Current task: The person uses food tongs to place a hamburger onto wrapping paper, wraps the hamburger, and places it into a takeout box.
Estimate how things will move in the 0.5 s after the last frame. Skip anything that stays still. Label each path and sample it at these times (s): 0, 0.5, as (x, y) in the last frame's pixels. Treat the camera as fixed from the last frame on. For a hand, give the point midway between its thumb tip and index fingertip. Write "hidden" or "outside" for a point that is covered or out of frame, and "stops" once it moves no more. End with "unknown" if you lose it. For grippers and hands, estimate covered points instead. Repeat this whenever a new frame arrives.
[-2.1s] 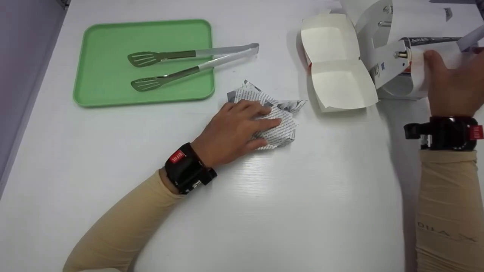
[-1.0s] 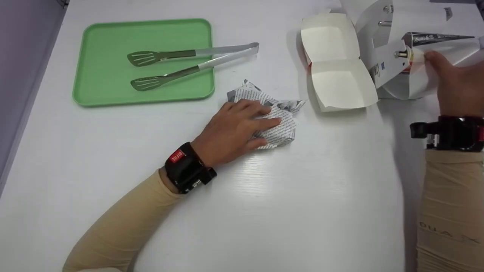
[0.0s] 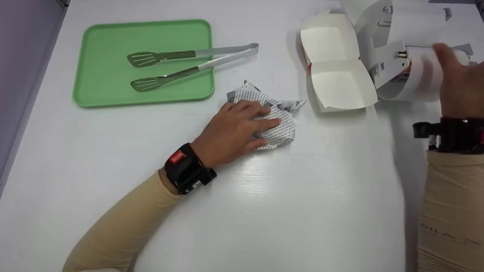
right hand: (474, 35) (468, 27)

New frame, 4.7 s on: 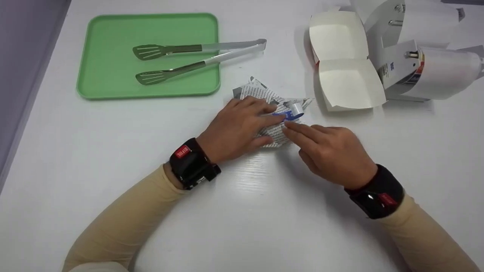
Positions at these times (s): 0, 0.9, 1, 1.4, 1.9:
right hand: (292, 136) (299, 128) (299, 128) (295, 130) (297, 126)

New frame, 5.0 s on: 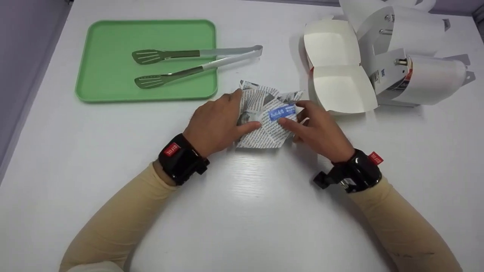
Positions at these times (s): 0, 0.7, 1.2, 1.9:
hamburger wrapped in newsprint-pattern paper: (265, 117) (264, 116) (265, 117) (279, 109)
blue sticker label: (282, 113) (281, 111) (282, 112) (295, 104)
left hand: (251, 109) (258, 112) (259, 112) (271, 105)
right hand: (285, 111) (280, 109) (282, 111) (292, 101)

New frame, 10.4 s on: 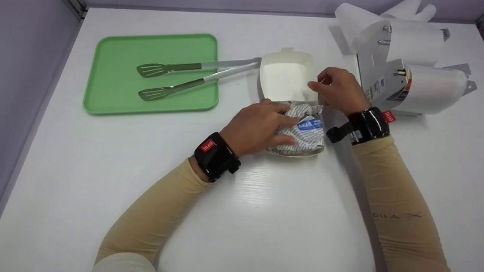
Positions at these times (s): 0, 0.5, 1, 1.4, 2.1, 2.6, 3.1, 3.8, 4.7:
hamburger wrapped in newsprint-pattern paper: (297, 128) (297, 128) (297, 129) (299, 131) (300, 133) (302, 145) (302, 145) hidden hidden
red and white clamshell takeout box: (292, 102) (294, 100) (301, 104) (304, 111) (302, 115) (303, 119) (301, 120) (297, 121) (292, 120)
left hand: (298, 132) (297, 132) (297, 132) (299, 131) (288, 126) (296, 119) (301, 124) (299, 132) (293, 119)
right hand: (313, 83) (316, 82) (321, 72) (325, 84) (322, 92) (318, 94) (315, 117) (306, 127) (302, 124)

